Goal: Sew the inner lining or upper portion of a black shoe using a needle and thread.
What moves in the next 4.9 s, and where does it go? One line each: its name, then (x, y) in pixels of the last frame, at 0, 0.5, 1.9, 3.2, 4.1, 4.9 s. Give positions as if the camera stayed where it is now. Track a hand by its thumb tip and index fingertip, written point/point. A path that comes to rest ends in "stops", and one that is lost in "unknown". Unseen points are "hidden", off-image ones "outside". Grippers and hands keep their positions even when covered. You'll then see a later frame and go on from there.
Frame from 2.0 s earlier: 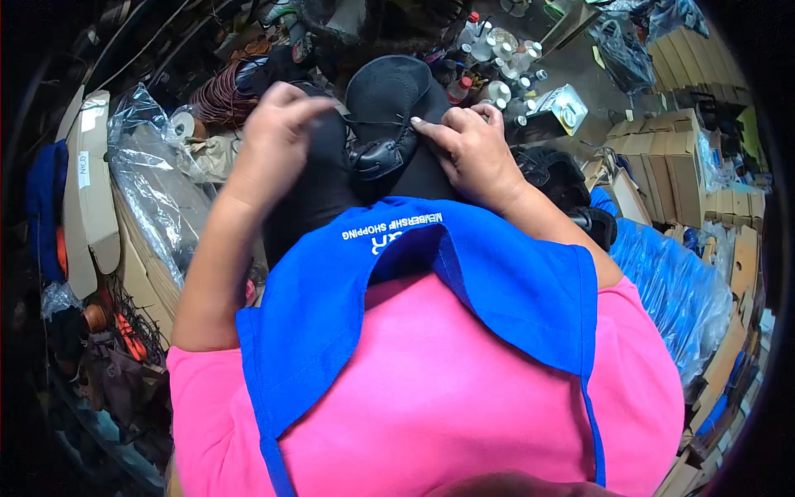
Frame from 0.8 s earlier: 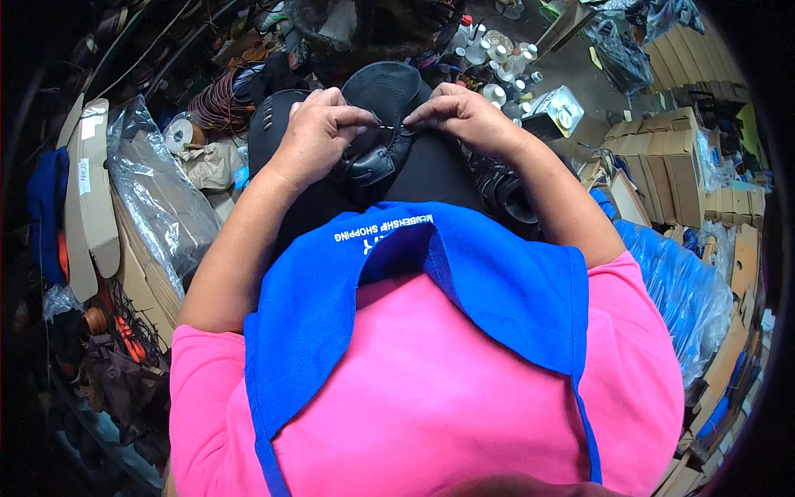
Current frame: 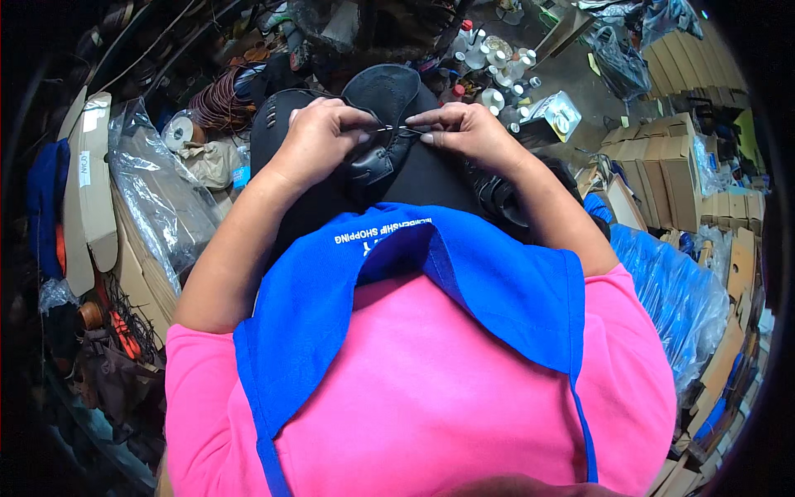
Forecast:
metal sewing needle: (384, 128) (391, 130) (423, 123) hidden hidden hidden
black thread: (404, 134) hidden (430, 130) (398, 123) (362, 121) (406, 128)
left hand: (358, 138)/(370, 121) (381, 129)/(377, 120) (375, 124)/(378, 115) (360, 66)/(369, 82) (248, 122)/(256, 82) (390, 124)/(402, 116)
right hand: (426, 142)/(409, 124) (403, 130)/(407, 126) (444, 174)/(452, 165) (441, 37)/(416, 49) (529, 154)/(519, 138) (427, 135)/(420, 125)

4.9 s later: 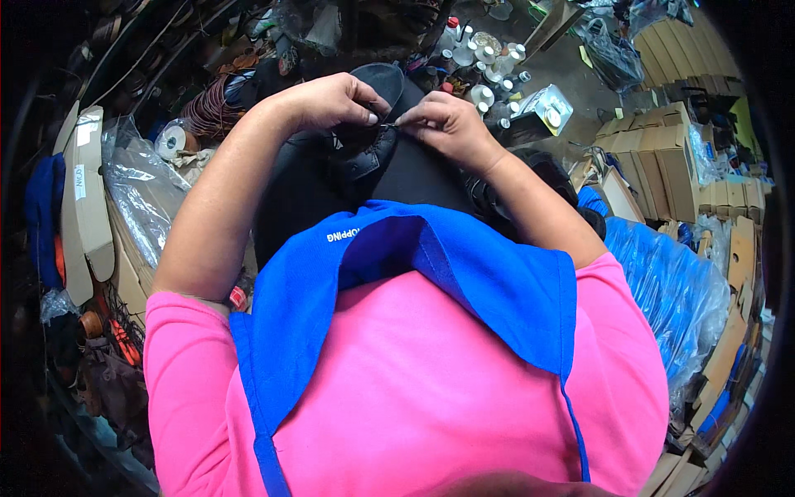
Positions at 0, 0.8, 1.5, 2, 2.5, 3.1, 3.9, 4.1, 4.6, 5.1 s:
metal sewing needle: (389, 124) (367, 124) hidden hidden hidden hidden hidden hidden (361, 97) (376, 119)
black thread: (389, 128) (373, 126) (338, 110) (362, 109) (404, 124) (402, 124) (402, 124) (401, 124) (371, 109) (395, 123)
left hand: (372, 125)/(386, 117) (345, 121)/(343, 86) (247, 42)/(247, 74) (270, 69)/(270, 61) (390, 102)/(385, 68) (368, 107)/(392, 95) (376, 108)/(392, 93) (374, 112)/(393, 91) (322, 106)/(346, 90) (347, 129)/(359, 116)
right hand: (411, 134)/(402, 125) (396, 122)/(399, 120) (477, 74)/(481, 106) (495, 126)/(492, 106) (422, 134)/(439, 130) (424, 122)/(411, 114) (420, 117)/(404, 109) (413, 119)/(401, 111) (417, 131)/(396, 117) (416, 128)/(397, 109)

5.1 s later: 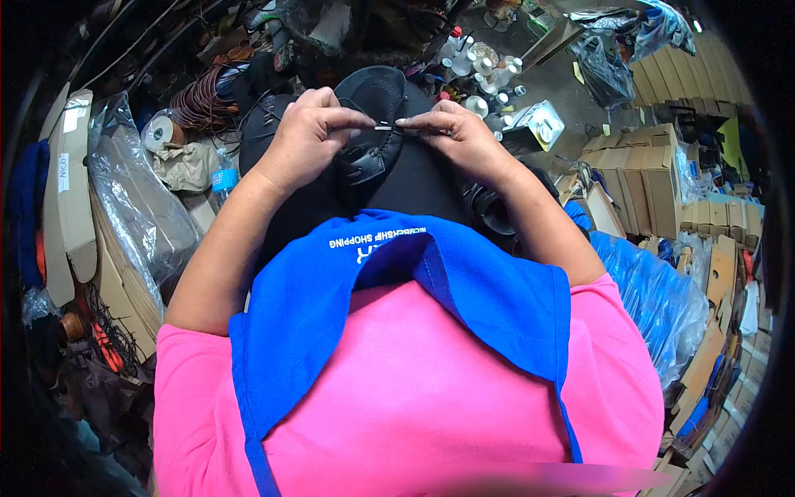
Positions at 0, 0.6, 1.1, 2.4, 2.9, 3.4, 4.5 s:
metal sewing needle: (383, 128) (381, 123) (382, 124) (383, 125) (421, 121) hidden hidden
black thread: (400, 134) (403, 135) (402, 135) (396, 132) (416, 135) (402, 122) (357, 120)
left hand: (351, 136)/(365, 124) (348, 126)/(365, 115) (351, 130)/(366, 119) (368, 134)/(361, 126) (373, 124)/(375, 114) (370, 126)/(365, 119) (159, 148)/(155, 140)
right hand: (420, 140)/(402, 120) (422, 128)/(404, 119) (419, 127)/(403, 120) (409, 125)/(417, 121) (440, 144)/(443, 145) (431, 121)/(426, 114) (501, 138)/(499, 130)

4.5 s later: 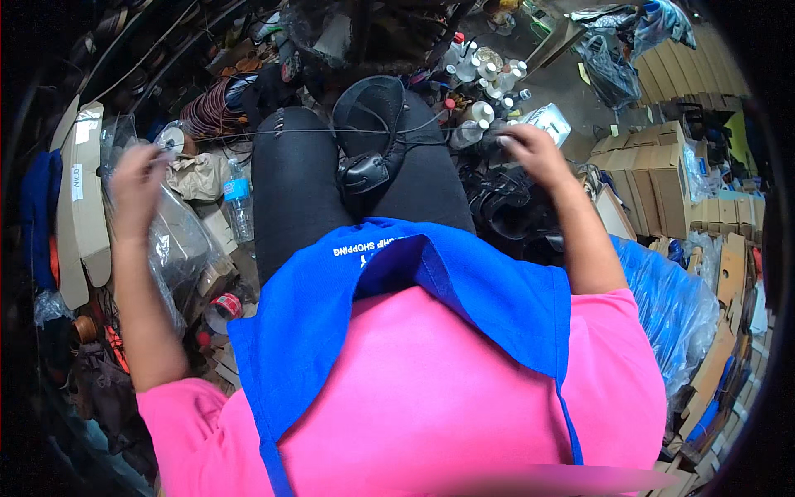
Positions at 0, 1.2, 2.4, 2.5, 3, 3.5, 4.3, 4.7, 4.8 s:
black thread: (360, 130) (395, 137) (360, 140) (365, 137) (408, 128) (356, 125) (359, 141) stops
left hand: (170, 160)/(167, 153) (387, 131)/(389, 124) (259, 159)/(265, 148) (289, 154)/(301, 135) (231, 74)/(245, 97) (210, 102)/(222, 117) (360, 188)/(358, 164) (373, 157)/(371, 127) (388, 128)/(389, 99)
right hand: (505, 143)/(503, 135) (416, 136)/(409, 129) (426, 132)/(437, 128) (447, 96)/(445, 102) (480, 83)/(479, 105) (498, 150)/(491, 140) (407, 115)/(425, 106) (402, 132)/(425, 123) (399, 149)/(421, 146)

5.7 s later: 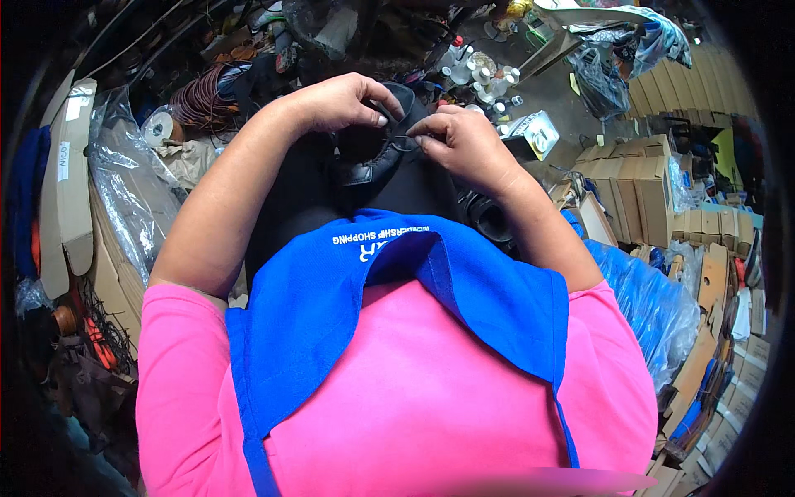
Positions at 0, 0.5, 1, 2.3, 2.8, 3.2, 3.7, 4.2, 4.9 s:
left hand: (382, 127)/(398, 116) (380, 131)/(400, 116) (379, 134)/(400, 113) (353, 141)/(367, 132) (353, 141)/(367, 132) (351, 143)/(369, 132) (353, 144)/(374, 133) (370, 137)/(385, 128) (357, 136)/(368, 125)

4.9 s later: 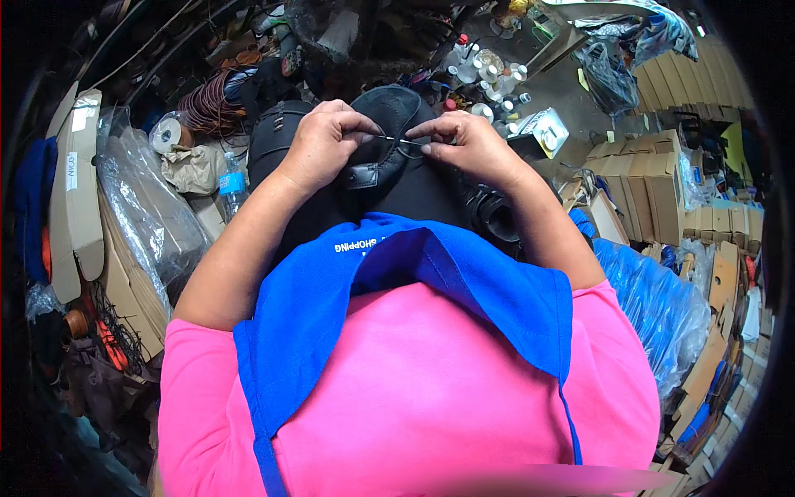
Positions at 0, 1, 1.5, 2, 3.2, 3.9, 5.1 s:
metal sewing needle: (386, 138) (378, 138) (427, 135) hidden hidden hidden hidden
black thread: (410, 154) (406, 151) (424, 157) hidden (345, 135) (412, 144) hidden
left hand: (361, 140)/(373, 129) (360, 140)/(358, 131) (376, 141)/(378, 134) (363, 142)/(365, 137) (72, 185)/(69, 185) (388, 136)/(394, 110) (382, 146)/(402, 133)
right hand: (429, 149)/(416, 136) (423, 142)/(427, 139) (460, 126)/(463, 124) (436, 143)/(417, 134) (590, 178)/(591, 174) (430, 135)/(425, 125) (429, 150)/(416, 148)

